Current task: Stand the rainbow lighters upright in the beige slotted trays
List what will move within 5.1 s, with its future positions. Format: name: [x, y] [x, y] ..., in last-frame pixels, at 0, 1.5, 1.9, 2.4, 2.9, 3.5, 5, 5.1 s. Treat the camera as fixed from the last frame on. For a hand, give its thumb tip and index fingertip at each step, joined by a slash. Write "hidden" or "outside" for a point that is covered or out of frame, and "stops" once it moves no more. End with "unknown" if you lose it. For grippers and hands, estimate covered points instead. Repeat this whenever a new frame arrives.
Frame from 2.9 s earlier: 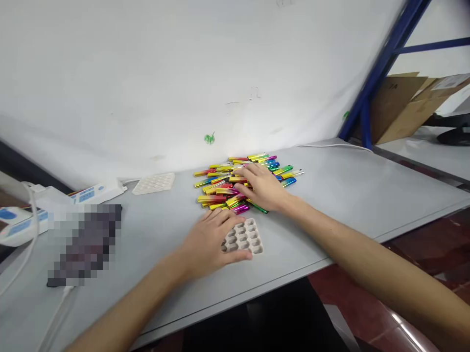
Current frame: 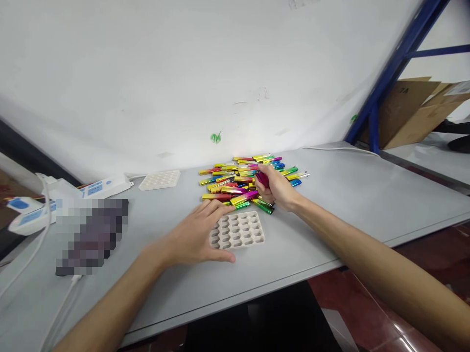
magenta and gold lighter: [262, 180] [222, 215] stops
magenta and gold lighter: [244, 198] [244, 198] [244, 198] [251, 179] [251, 182] [262, 181] [230, 213] [230, 213]
left hand: [235, 261]/[236, 212] [241, 265]/[228, 230] [237, 265]/[223, 231] [237, 265]/[226, 230] [237, 265]/[228, 228] [237, 263]/[222, 231] stops
right hand: [256, 165]/[267, 187] [236, 194]/[240, 201] [251, 202]/[248, 196] [250, 173]/[247, 175] [242, 182]/[249, 180] [257, 164]/[262, 187] [238, 198]/[242, 208] [243, 200]/[245, 206]

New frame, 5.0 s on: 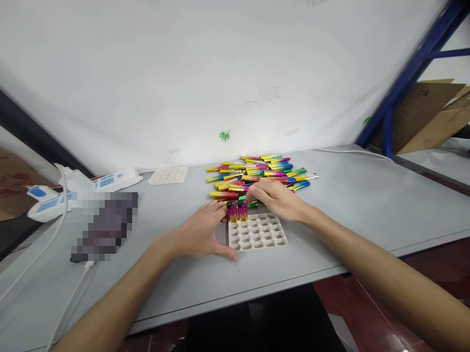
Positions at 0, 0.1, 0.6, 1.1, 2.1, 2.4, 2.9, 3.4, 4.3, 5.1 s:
green and gold lighter: [249, 203] [249, 203] [253, 194] [271, 179] [262, 182] [254, 202] [252, 207] [248, 204] stops
green and gold lighter: [269, 204] [269, 204] [269, 204] [269, 204] [269, 204] [269, 204] [269, 204] [269, 204] [261, 177] [270, 179]
left hand: [242, 260]/[229, 228] [242, 261]/[227, 229] [242, 261]/[227, 228] [242, 261]/[227, 229] [241, 259]/[226, 227] [240, 257]/[226, 227] [239, 257]/[226, 226] [237, 253]/[226, 222] stops
right hand: [247, 195]/[250, 206] [251, 198]/[253, 204] [256, 186]/[257, 187] [266, 161]/[274, 188] [258, 175]/[256, 182] [249, 202]/[252, 193] [246, 213]/[257, 203] [260, 205]/[271, 201] [263, 177]/[267, 174] [264, 166]/[262, 176]

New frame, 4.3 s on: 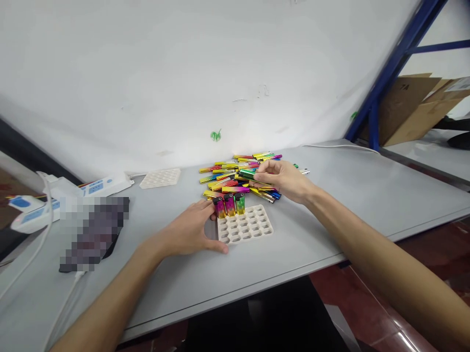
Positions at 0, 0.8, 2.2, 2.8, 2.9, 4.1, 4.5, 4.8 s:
green and gold lighter: [251, 176] [259, 177] [252, 179] [246, 196] [246, 196] [244, 200] stops
right hand: [254, 176]/[258, 173] [254, 165]/[253, 174] [250, 173]/[253, 183] [248, 198]/[256, 195] [248, 199]/[256, 196] [262, 169]/[261, 160] [257, 174]/[258, 171] [258, 172]/[264, 174]

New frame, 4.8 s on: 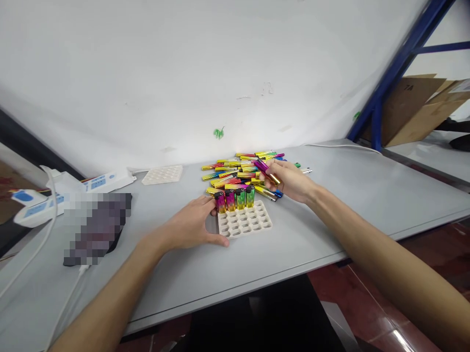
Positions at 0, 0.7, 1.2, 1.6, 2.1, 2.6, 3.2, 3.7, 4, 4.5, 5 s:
magenta and gold lighter: [267, 171] [274, 173] [274, 172] [262, 184] [258, 194] [252, 196] stops
silver and gold lighter: [267, 194] [267, 194] [267, 194] [267, 194] [266, 194] [265, 193] [264, 163] [270, 164] [270, 170] [272, 171] [278, 168]
left hand: [231, 244]/[221, 218] [231, 244]/[222, 217] [231, 245]/[220, 217] [230, 244]/[218, 218] [228, 244]/[216, 219] [218, 245]/[207, 220] [199, 189]/[196, 191] [198, 195]/[194, 192] stops
right hand: [262, 170]/[268, 172] [267, 160]/[275, 176] [267, 158]/[269, 176] [260, 181]/[262, 180] [258, 196]/[264, 189] [263, 197]/[271, 194] [264, 163]/[270, 170] [261, 161]/[267, 170] [267, 154]/[265, 173] [266, 155]/[269, 169] [274, 151]/[281, 175]

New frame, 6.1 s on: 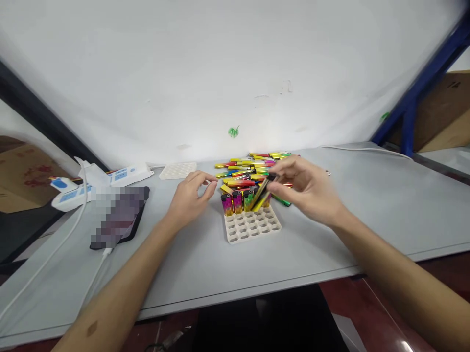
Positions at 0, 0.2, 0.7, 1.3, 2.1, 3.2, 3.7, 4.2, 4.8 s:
silver and gold lighter: [261, 193] [237, 205] [228, 211] [224, 207] stops
green and gold lighter: [281, 199] [281, 199] [280, 198] [279, 197] [283, 169] [283, 177] [283, 173] [257, 196] [234, 205]
left hand: [214, 183]/[216, 184] [220, 187]/[230, 189] [219, 202]/[236, 189] [239, 216]/[235, 196] [237, 217]/[233, 209] [241, 219]/[236, 207] [240, 218]/[234, 208] [242, 226]/[237, 206] [243, 219]/[237, 209]
right hand: [268, 187]/[271, 176] [244, 210]/[245, 201] [235, 210]/[235, 208] [278, 190]/[286, 194] [280, 161]/[289, 169] [279, 161]/[284, 184] [283, 156]/[276, 170] [264, 194]/[267, 187] [241, 212]/[240, 204]

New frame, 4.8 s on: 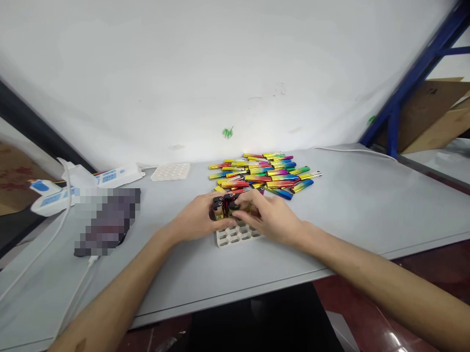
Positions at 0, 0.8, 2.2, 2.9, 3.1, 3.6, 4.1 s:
red and gold lighter: hidden [280, 183] [285, 171] [285, 177] [284, 178] [282, 178] [242, 206]
left hand: [237, 221]/[232, 211] [237, 219]/[231, 209] [237, 215]/[230, 209] [237, 216]/[231, 207] [239, 218]/[233, 205] [240, 216]/[234, 201] [241, 218]/[235, 194]
right hand: [235, 214]/[235, 205] [285, 187]/[283, 182] [284, 152]/[277, 171] [280, 161]/[284, 184] [278, 163]/[282, 184] [278, 165]/[281, 178] [245, 215]/[247, 208]

